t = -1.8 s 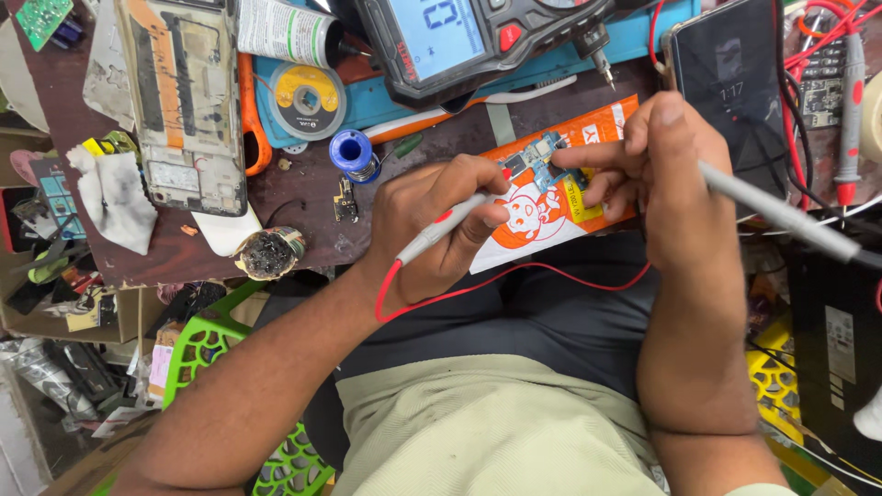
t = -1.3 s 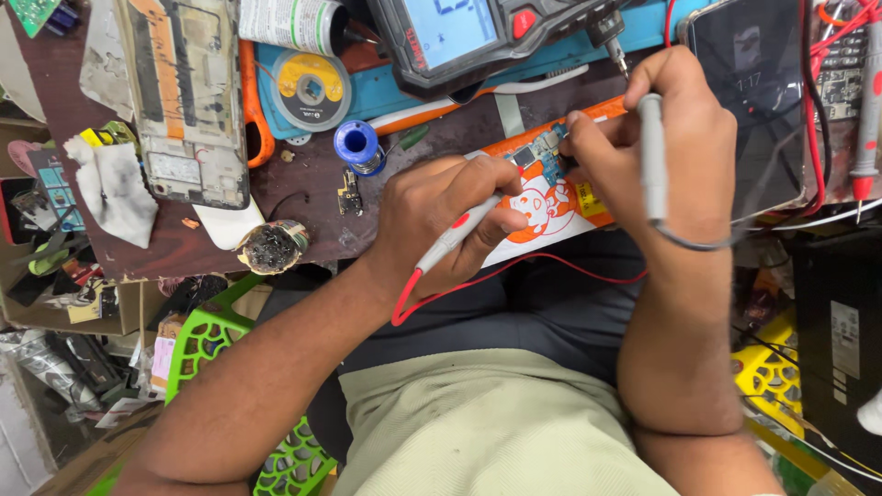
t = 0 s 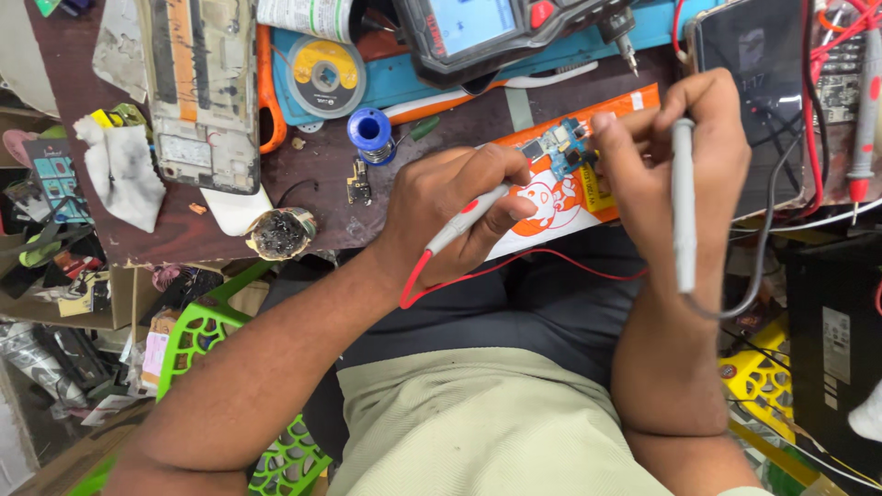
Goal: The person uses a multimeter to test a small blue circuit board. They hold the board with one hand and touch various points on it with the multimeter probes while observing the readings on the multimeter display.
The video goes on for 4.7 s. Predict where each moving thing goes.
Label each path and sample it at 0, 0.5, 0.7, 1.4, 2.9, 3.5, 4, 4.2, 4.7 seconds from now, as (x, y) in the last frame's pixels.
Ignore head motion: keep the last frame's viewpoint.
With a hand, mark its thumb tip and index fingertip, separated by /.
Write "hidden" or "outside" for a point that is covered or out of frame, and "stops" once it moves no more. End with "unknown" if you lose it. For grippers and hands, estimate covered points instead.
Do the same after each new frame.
grey multimeter probe with red lead: (469, 216) (467, 224) (471, 229) (462, 207) (473, 199) stops
grey multimeter probe with black lead: (684, 201) (644, 233) (681, 226) (732, 222) (719, 213) (713, 210) (708, 207) stops
left hand: (537, 211)/(516, 181) (543, 220)/(513, 187) (546, 223)/(513, 188) (541, 204)/(530, 167) (539, 193)/(544, 162) stops
right hand: (600, 115)/(657, 123) (573, 156)/(634, 162) (597, 145)/(662, 149) (628, 164)/(645, 156) (598, 188)/(620, 186) (596, 189)/(619, 184) (595, 186)/(615, 177) stops

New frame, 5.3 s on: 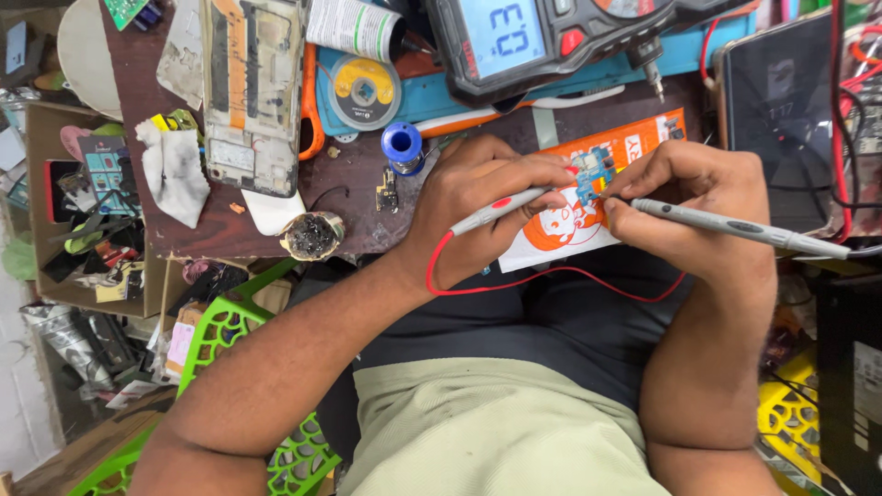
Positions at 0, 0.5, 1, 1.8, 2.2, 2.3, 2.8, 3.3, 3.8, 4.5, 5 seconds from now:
grey multimeter probe with black lead: (730, 226) (725, 227) (735, 224) (733, 225) (751, 215) (757, 217) (746, 217) (727, 283) (697, 274) (687, 268) (687, 267)
right hand: (614, 205)/(635, 196) (612, 205)/(633, 196) (617, 203)/(636, 195) (617, 204)/(638, 197) (633, 180)/(657, 175) (643, 166)/(669, 165) (637, 158)/(651, 152) (657, 188)/(680, 188) (613, 201)/(636, 207) (605, 195)/(624, 200) (606, 195)/(627, 197)

